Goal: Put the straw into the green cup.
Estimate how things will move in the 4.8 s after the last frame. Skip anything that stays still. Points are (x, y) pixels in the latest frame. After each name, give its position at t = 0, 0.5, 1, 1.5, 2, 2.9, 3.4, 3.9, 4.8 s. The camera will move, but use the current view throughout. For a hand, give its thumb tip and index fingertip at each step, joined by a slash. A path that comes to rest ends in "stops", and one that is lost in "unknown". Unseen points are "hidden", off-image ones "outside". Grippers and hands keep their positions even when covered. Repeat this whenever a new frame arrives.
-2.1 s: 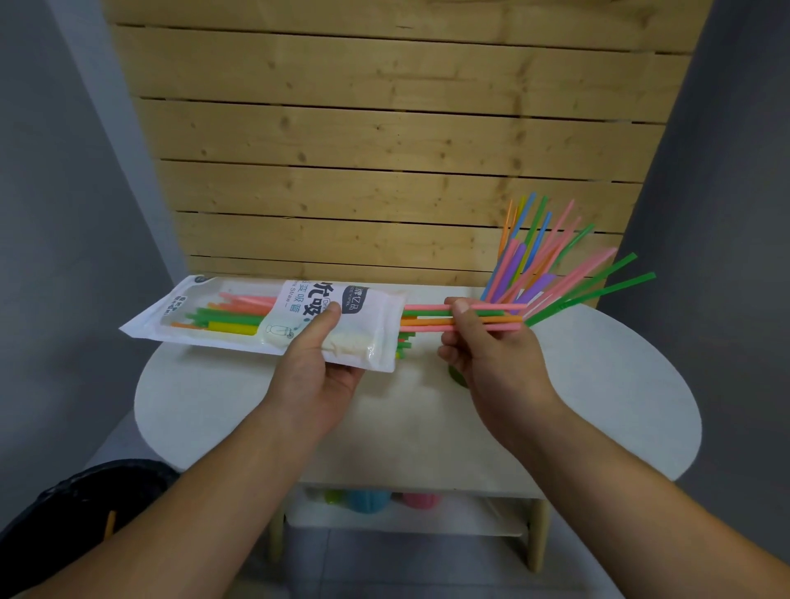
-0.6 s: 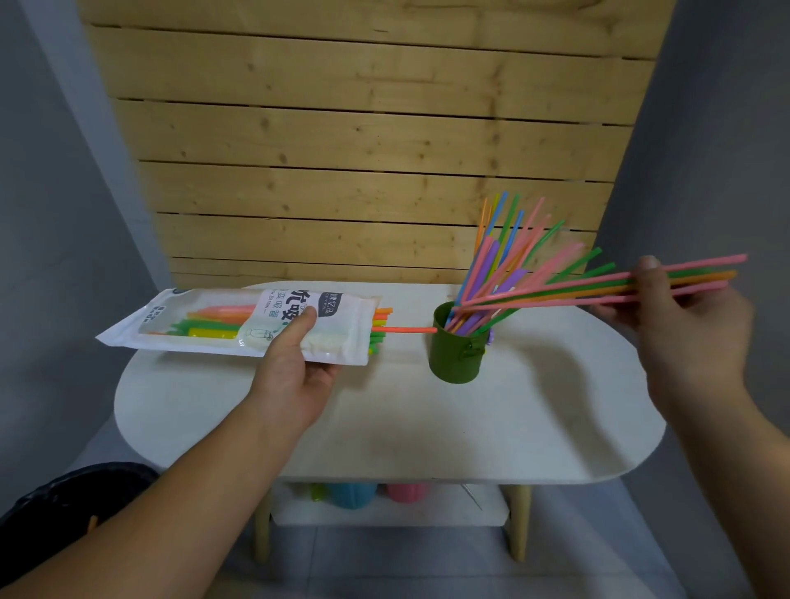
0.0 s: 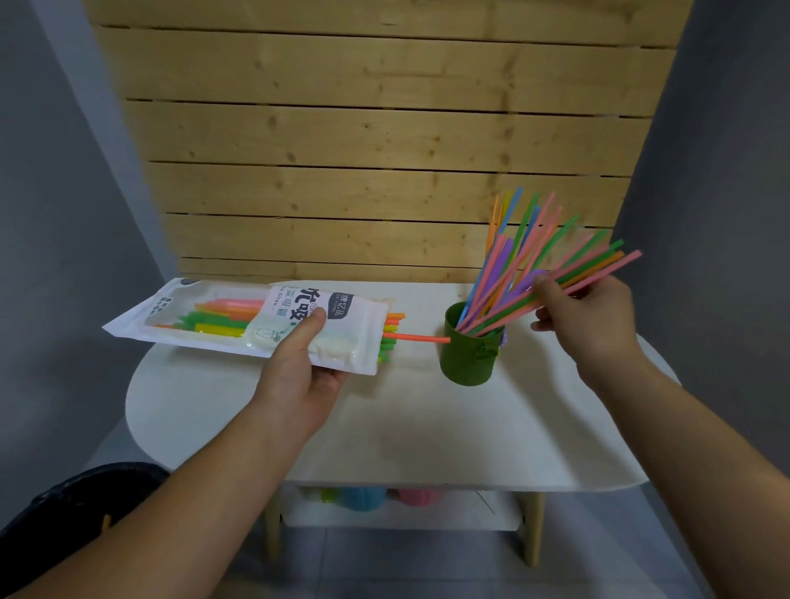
white plastic straw bag: (253, 321) (260, 317) (277, 314) (273, 299) (277, 317) (253, 313) (261, 320) (234, 319) (257, 318)
bunch of orange and pink straws: (300, 316) (309, 315) (324, 314) (345, 313) (371, 324) (367, 308) (400, 310) (541, 295) (546, 294)
bunch of green, yellow and orange straws: hidden hidden hidden hidden hidden hidden hidden (284, 319) (305, 323)
left hand: (331, 310)/(320, 302) (338, 308)/(329, 298) (348, 311)/(338, 294) (352, 306)/(346, 286) (349, 309)/(342, 297) (328, 297)/(319, 287) (335, 306)/(326, 294) (315, 300)/(310, 292) (333, 310)/(327, 300)
right hand: (538, 275)/(537, 280) (508, 311)/(525, 321) (442, 310)/(430, 325) (436, 324)/(432, 336) (453, 316)/(451, 322) (442, 330)/(435, 346) (465, 299)/(452, 302) (586, 273)/(559, 285) (542, 269)/(535, 283)

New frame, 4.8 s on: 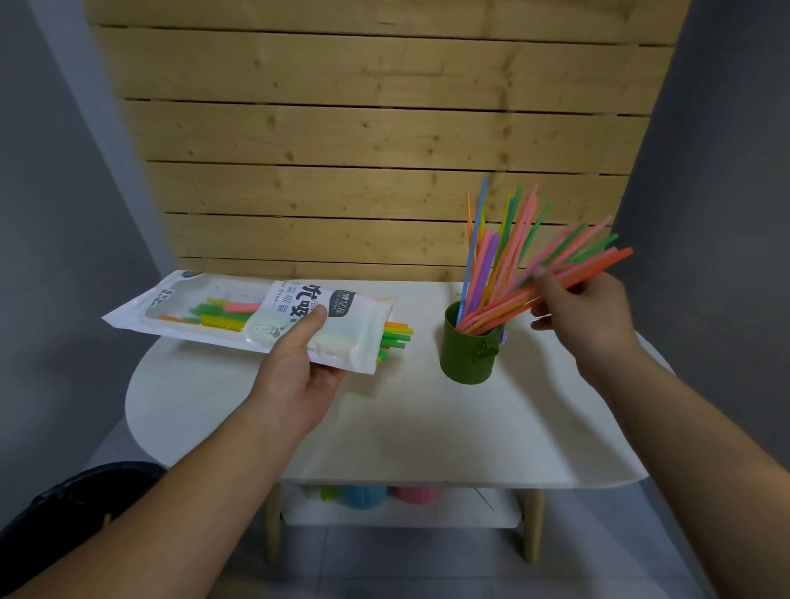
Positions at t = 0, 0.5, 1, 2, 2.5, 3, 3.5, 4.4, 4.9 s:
white plastic straw bag: (257, 317) (256, 315) (260, 306) (257, 316) (267, 320) (246, 321) (247, 321) (233, 323) (227, 323)
bunch of green, yellow and orange straws: (305, 322) (304, 320) (309, 313) (342, 324) (339, 328) (361, 324) (379, 316) (522, 305) (591, 295)
bunch of pink and green straws: hidden hidden hidden hidden hidden hidden hidden (299, 315) (317, 314)
left hand: (332, 309)/(327, 299) (331, 306)/(324, 295) (338, 301)/(331, 287) (336, 305)/(326, 291) (337, 303)/(328, 294) (327, 303)/(315, 291) (329, 305)/(314, 295) (316, 303)/(310, 295) (312, 303)/(306, 295)
right hand: (541, 267)/(534, 281) (514, 282)/(523, 287) (437, 327)/(431, 337) (449, 322)/(450, 321) (437, 334)/(427, 329) (459, 316)/(451, 312) (440, 299)/(422, 302) (583, 280)/(559, 288) (647, 266)/(618, 291)

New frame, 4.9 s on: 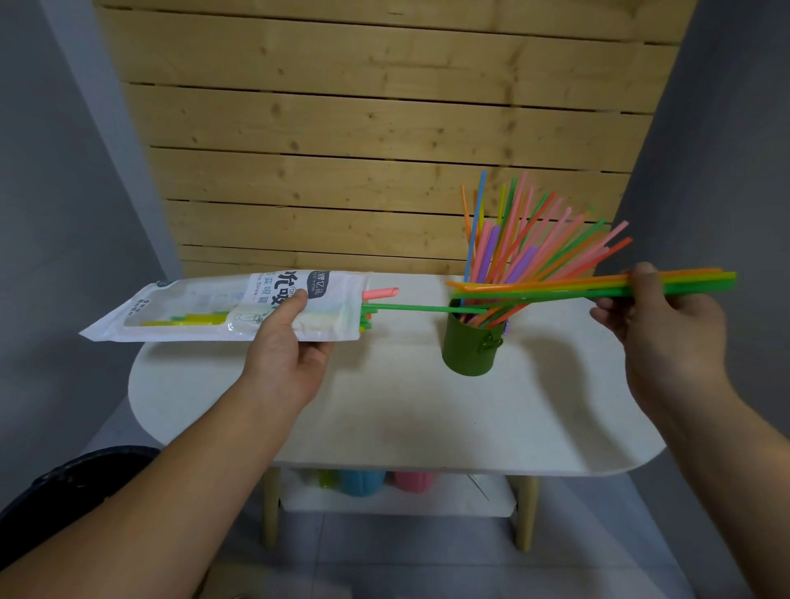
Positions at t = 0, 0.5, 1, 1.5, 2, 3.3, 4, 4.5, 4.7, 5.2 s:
white plastic straw bag: (232, 308) (236, 308) (237, 309) (242, 306) (263, 290) (269, 309) (262, 310) (268, 309) (270, 309) (267, 303)
bunch of green, yellow and orange straws: (592, 287) (587, 287) (553, 275) (550, 267) stops
bunch of pink and green straws: (321, 301) (323, 304) (322, 305) (328, 304) (362, 309) (414, 307) (605, 268) (531, 286) (527, 287) (518, 294)
left hand: (317, 290)/(310, 283) (318, 292)/(310, 285) (318, 292)/(311, 285) (323, 290)/(316, 281) (347, 297)/(335, 280) (345, 301)/(337, 289) (340, 301)/(331, 291) (345, 302)/(337, 292) (344, 304)/(337, 292) (345, 298)/(336, 284)
right hand: (648, 260)/(618, 283) (620, 257)/(600, 282) (549, 260)/(539, 275) (510, 305)/(508, 355) (433, 309)/(424, 320) (468, 297)/(456, 307) (655, 239)/(634, 256) (525, 274)/(524, 284) (523, 276)/(519, 282) (491, 329)/(518, 357)

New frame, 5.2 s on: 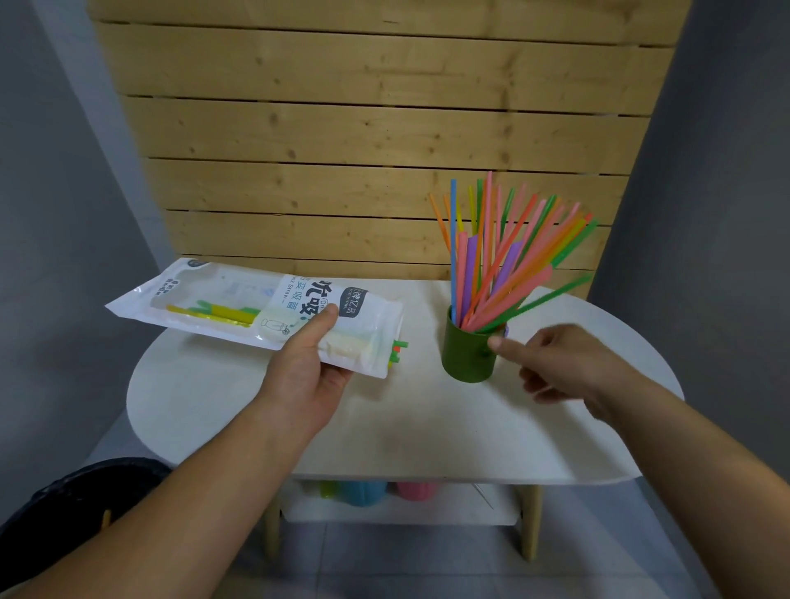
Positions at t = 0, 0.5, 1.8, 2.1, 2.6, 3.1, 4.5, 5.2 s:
white plastic straw bag: (264, 314) (270, 272) (267, 317) (279, 317) (250, 321) (266, 318) (280, 318) (277, 316)
bunch of green straws: (304, 326) (303, 298) (384, 321) (402, 321) (569, 286) (591, 278) (570, 274) (527, 286)
left hand: (343, 307)/(334, 293) (370, 310)/(352, 280) (345, 310)/(339, 297) (353, 312)/(347, 301) (334, 310)/(322, 302) (345, 314)/(339, 302) (354, 317)/(344, 304) (351, 316)/(341, 301)
right hand: (490, 336)/(518, 364) (448, 338)/(397, 352) (449, 325)/(451, 319) (443, 320)/(432, 318) (600, 275)/(581, 275) (601, 275)/(596, 269) (567, 267)/(561, 265) (511, 276)/(512, 280)

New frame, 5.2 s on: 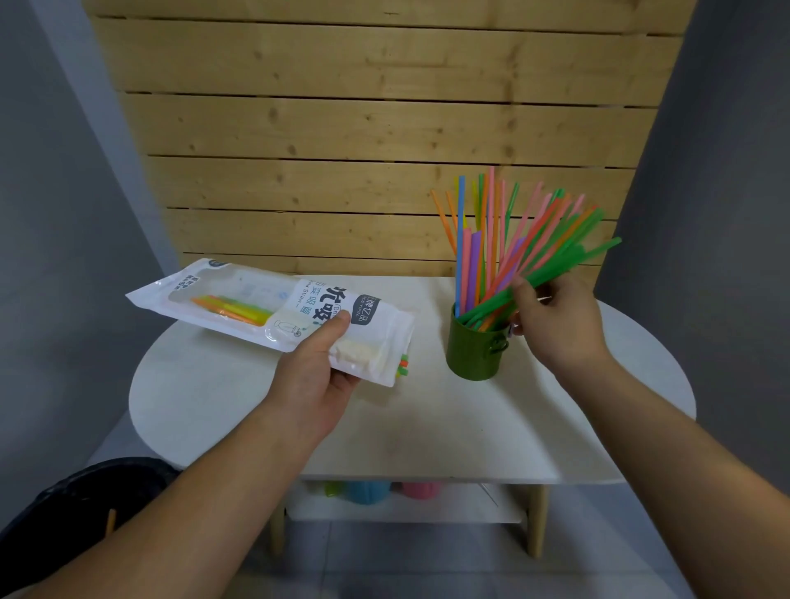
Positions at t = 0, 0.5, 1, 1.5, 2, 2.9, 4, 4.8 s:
white plastic straw bag: (279, 315) (278, 315) (280, 312) (273, 253) (266, 297) (281, 312) (269, 319) (264, 315)
bunch of green straws: (533, 283) (527, 284) (543, 296) (546, 312) stops
bunch of yellow, red and green straws: (300, 333) (298, 332) (302, 331) (302, 285) (338, 333) (359, 332) (430, 315) (615, 303)
left hand: (354, 314)/(343, 299) (351, 312)/(341, 297) (354, 310)/(342, 294) (382, 308)/(368, 280) (353, 311)/(341, 292) (355, 310)/(344, 298) (341, 308)/(334, 298) (344, 310)/(335, 302)
right hand: (516, 272)/(517, 276) (501, 289)/(505, 303) (497, 303)/(519, 306) (453, 341)/(398, 355) (427, 356)/(419, 369) (444, 344)/(441, 343) (511, 299)/(494, 302) (663, 273)/(647, 282)

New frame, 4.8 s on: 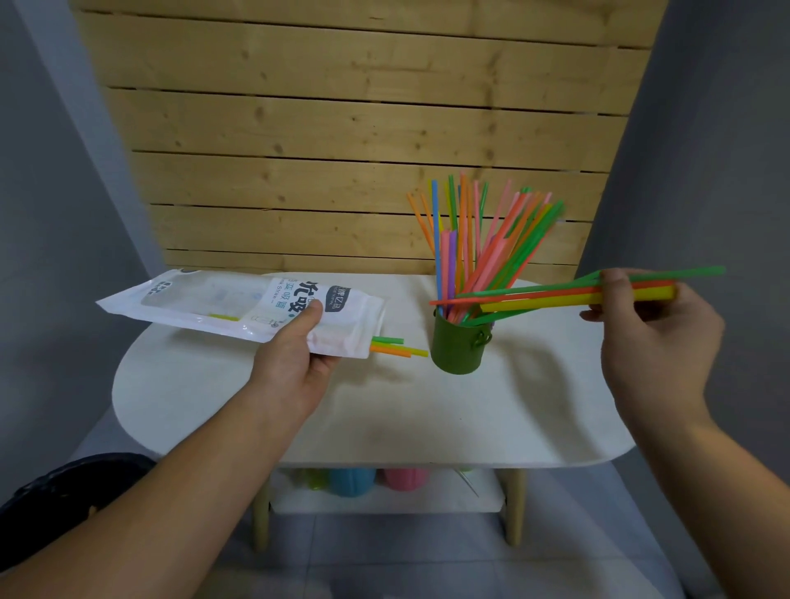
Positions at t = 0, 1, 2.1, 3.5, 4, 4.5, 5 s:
white plastic straw bag: (249, 308) (301, 313) (281, 311) (251, 264) (262, 294) (294, 307) (253, 224)
bunch of yellow, red and green straws: (576, 293) (576, 296) (498, 278) stops
bunch of green, orange and yellow straws: (318, 335) (364, 346) (336, 346) (350, 318) (382, 318) (413, 321) (399, 310)
left hand: (328, 304)/(320, 296) (374, 316)/(365, 306) (350, 314)/(340, 302) (339, 282)/(327, 261) (338, 292)/(327, 281) (351, 299)/(348, 291) (381, 283)/(363, 247)
right hand: (621, 266)/(608, 275) (593, 264)/(588, 280) (484, 271)/(481, 277) (422, 339)/(421, 337) (458, 307)/(450, 302) (433, 308)/(421, 305) (452, 313)/(428, 313)

